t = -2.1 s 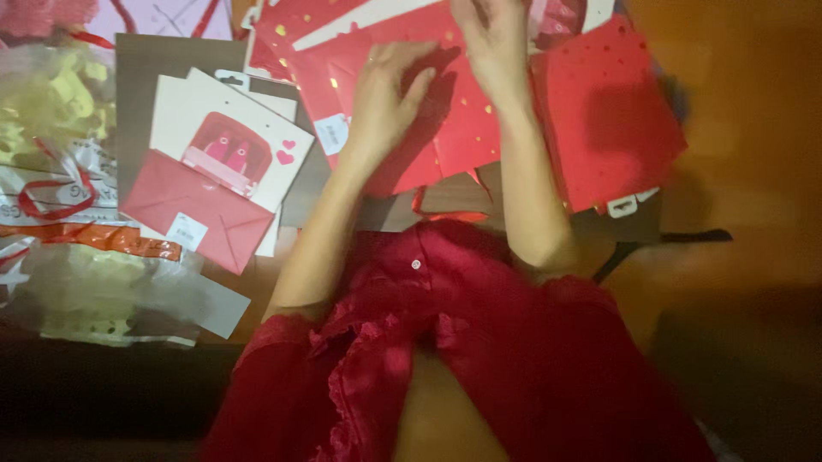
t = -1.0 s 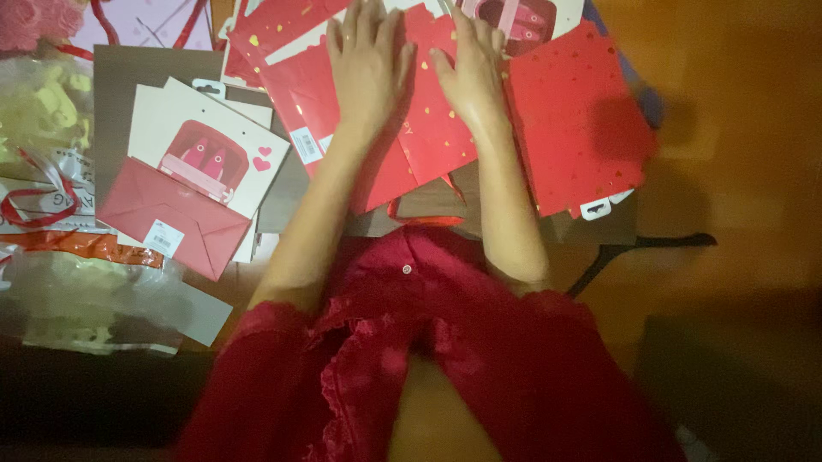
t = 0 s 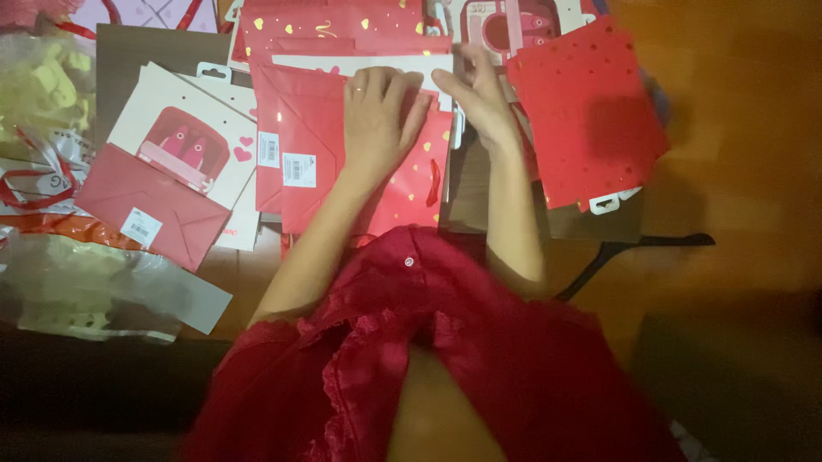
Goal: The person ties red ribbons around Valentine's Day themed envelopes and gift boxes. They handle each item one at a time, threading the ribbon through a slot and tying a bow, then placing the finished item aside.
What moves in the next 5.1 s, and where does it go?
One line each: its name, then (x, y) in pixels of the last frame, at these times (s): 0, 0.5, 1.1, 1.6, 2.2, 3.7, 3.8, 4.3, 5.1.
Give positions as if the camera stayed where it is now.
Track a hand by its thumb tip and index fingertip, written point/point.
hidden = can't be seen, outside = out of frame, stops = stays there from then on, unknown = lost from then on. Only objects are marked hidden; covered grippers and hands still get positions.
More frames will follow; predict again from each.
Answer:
red Valentine's gift bag with gold hearts: (363, 151) (358, 153) (357, 135) (392, 124) (382, 116) (360, 114) (357, 109) (364, 109) (362, 115)
red Valentine's gift bag with gold hearts: (267, 122) (261, 132) (258, 122) (289, 117) (277, 135) stops
white gift bag: (360, 64) (321, 70) (455, 133) (452, 192) (425, 211) stops
red Valentine's gift bag with gold hearts: (331, 28) (329, 34) (307, 36) (328, 39) (342, 25) stops
red ribbon handle: (434, 180) (434, 180) (434, 180) (434, 180) (458, 115) (422, 108) (417, 98) (412, 126) (422, 106)
left hand: (426, 97)/(414, 77) (417, 67)/(403, 76) (399, 21)/(391, 38) (450, 48)/(439, 41) (460, 146)/(463, 113) (391, 103)/(405, 111) (371, 89)/(399, 99) (375, 75)/(370, 37) (444, 137)/(442, 127)
right hand: (432, 70)/(446, 41) (450, 73)/(454, 61) (443, 76)/(427, 73) (495, 56)/(486, 44) (480, 74)/(476, 58) (418, 120)/(433, 60) (419, 116)/(436, 59) (430, 108)/(476, 65) (465, 120)/(466, 101)

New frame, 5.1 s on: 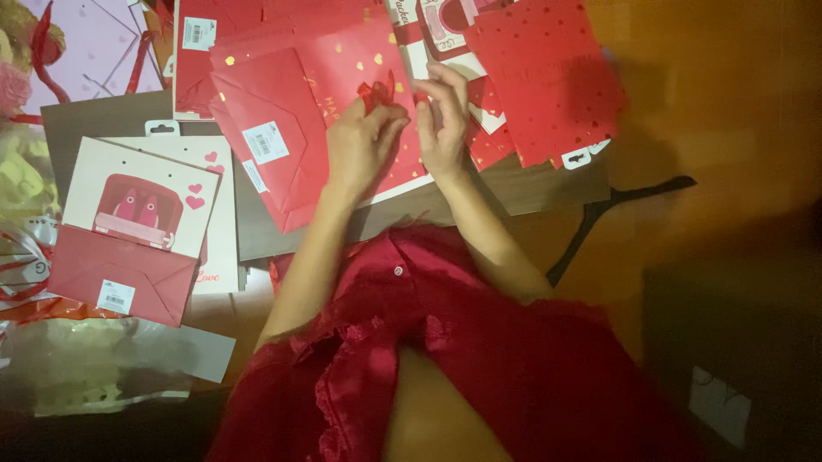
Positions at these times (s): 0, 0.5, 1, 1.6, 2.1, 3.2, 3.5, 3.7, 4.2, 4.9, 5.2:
red Valentine's gift bag with gold hearts: (319, 118) (306, 112) (307, 112) (308, 112) (302, 113) (302, 117) (302, 119) (303, 119) (300, 121) (308, 119) (306, 120)
red ribbon handle: (372, 94) (338, 83) (334, 84) (334, 84) (321, 82) (314, 91) (314, 96) (321, 96) (297, 95) (289, 85) (309, 95)
left hand: (404, 121)/(400, 111) (383, 104)/(377, 102) (383, 112)/(377, 110) (383, 114)/(377, 112) (381, 114)/(373, 113) (377, 118)/(368, 108) (374, 115)/(367, 110) (341, 101)/(340, 90) (360, 93)/(356, 72) (373, 109)/(370, 105) (370, 101)/(363, 96)
right hand: (421, 100)/(417, 80) (411, 102)/(401, 89) (399, 118)/(397, 103) (399, 122)/(398, 107) (396, 115)/(394, 101) (393, 115)/(393, 111) (393, 112)/(391, 105) (393, 100)/(388, 91) (392, 111)/(387, 96) (389, 93)/(380, 75) (378, 95)/(376, 81)

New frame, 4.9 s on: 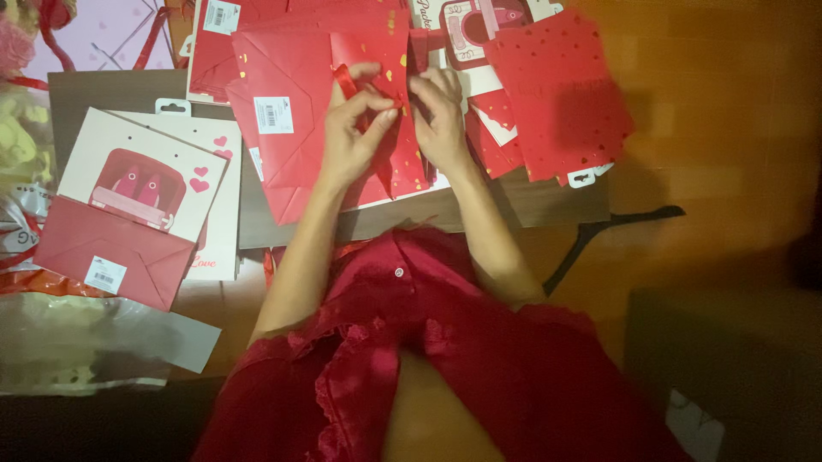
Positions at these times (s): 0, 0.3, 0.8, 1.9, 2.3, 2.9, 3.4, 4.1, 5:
red Valentine's gift bag with gold hearts: (327, 115) (326, 116) (327, 115) (328, 116) (329, 115) (329, 116) (335, 114) (374, 81) (342, 85)
red ribbon handle: (349, 83) (366, 93) (364, 86) (364, 92) (364, 91) (371, 101) (366, 104) hidden (376, 95)
left hand: (394, 112)/(391, 108) (392, 104)/(385, 99) (399, 98)/(395, 79) (397, 99)/(392, 94) (399, 98)/(394, 92) (398, 102)/(391, 100) (386, 94)/(378, 95) (352, 105)/(356, 84) (409, 124)/(398, 104)
right hand: (410, 99)/(404, 80) (399, 99)/(400, 86) (406, 96)/(407, 86) (413, 109)/(415, 90) (415, 99)/(414, 88) (413, 93)/(410, 86) (418, 88)/(410, 83) (470, 90)/(467, 110) (444, 116)/(434, 105)

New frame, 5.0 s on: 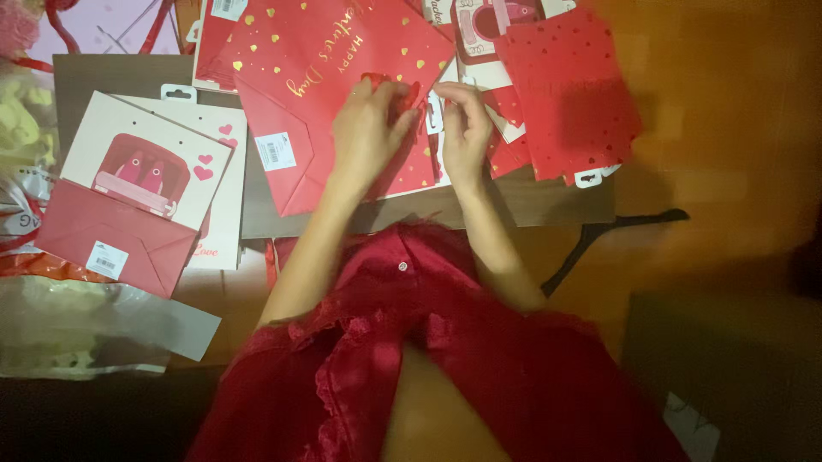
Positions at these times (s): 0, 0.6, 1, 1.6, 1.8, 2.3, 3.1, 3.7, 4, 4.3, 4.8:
red Valentine's gift bag with gold hearts: (344, 71) (343, 65) (324, 73) (322, 75) (324, 76) (334, 81) (328, 80) stops
red ribbon handle: (379, 82) (403, 105) (369, 150) (354, 56) (365, 65) (394, 169) stops
red ribbon handle: (408, 96) (411, 103) (403, 93) (390, 78) (383, 81) (381, 68) (372, 66) stops
left hand: (412, 113)/(401, 92) (422, 112)/(420, 98) (383, 116)/(406, 110) (403, 102)/(393, 70) (402, 95)/(393, 85) (394, 90)/(389, 90) (398, 92)/(399, 79) (399, 92)/(398, 86) stops
right hand: (448, 106)/(438, 94) (401, 112)/(410, 82) (387, 122)/(409, 72) (396, 134)/(412, 73) (400, 127)/(420, 76) (422, 107)/(423, 82) (413, 98)/(419, 90) (413, 98)/(419, 94) (415, 102)/(417, 98) (413, 97)/(417, 93) (417, 94)/(424, 91)

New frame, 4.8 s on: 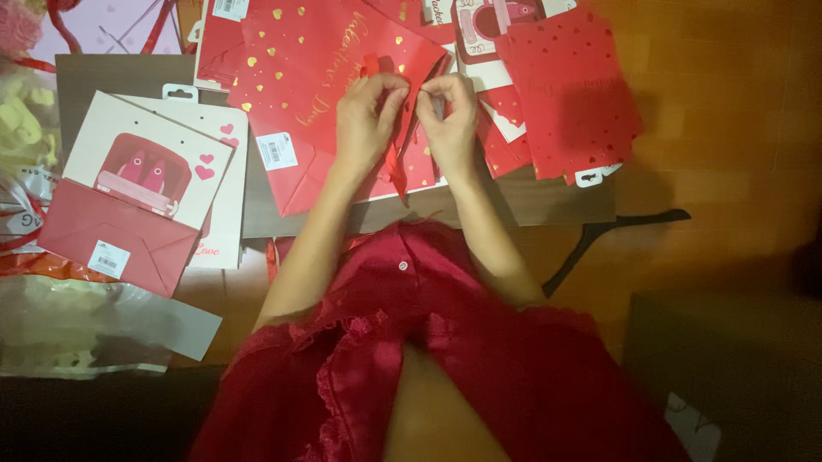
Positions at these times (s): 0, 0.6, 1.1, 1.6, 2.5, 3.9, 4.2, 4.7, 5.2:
red ribbon handle: (396, 169) (391, 167) (390, 167) (397, 168) hidden (372, 185) stops
red ribbon handle: (374, 65) (371, 65) (377, 66) (393, 89) (375, 87) (373, 118) stops
left hand: (402, 91)/(400, 86) (398, 86)/(398, 79) (391, 80)/(390, 78) (381, 76)/(382, 75) (403, 117)/(391, 111) (393, 121)/(392, 110) (386, 119)/(392, 109) (393, 112)/(392, 104) (389, 111)/(392, 102)
right hand: (421, 95)/(428, 91) (415, 96)/(418, 95) (411, 98)/(415, 92) (415, 91)/(418, 89) (421, 110)/(417, 96) (410, 120)/(413, 117) (409, 118)/(412, 115) (413, 115)/(416, 110) (412, 111)/(412, 108)

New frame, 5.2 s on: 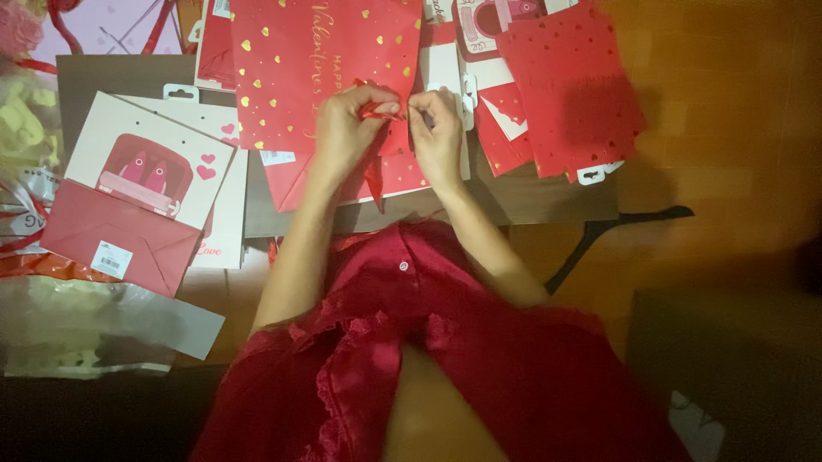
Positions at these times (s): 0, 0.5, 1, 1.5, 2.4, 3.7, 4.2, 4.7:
red Valentine's gift bag with gold hearts: (326, 71) (324, 72) (355, 68) (472, 88) (541, 93) (540, 106) stops
red ribbon handle: (374, 180) (382, 179) (359, 114) (397, 130) (547, 137) hidden hidden hidden
red ribbon handle: (374, 112) (364, 107) (359, 114) (397, 130) (547, 137) hidden hidden hidden
left hand: (389, 108)/(391, 100) (382, 95)/(376, 98) (384, 93)/(382, 96) (422, 117)/(419, 115) (583, 136)/(576, 131) (452, 94)/(458, 71) (378, 83)/(384, 58) (355, 69)/(372, 57)
right hand: (412, 108)/(411, 105) (408, 107)/(406, 106) (433, 117)/(430, 121) (534, 165)/(527, 170) (592, 190)/(581, 183) (451, 116)/(466, 80) (394, 101)/(393, 68) (388, 138)/(381, 125)

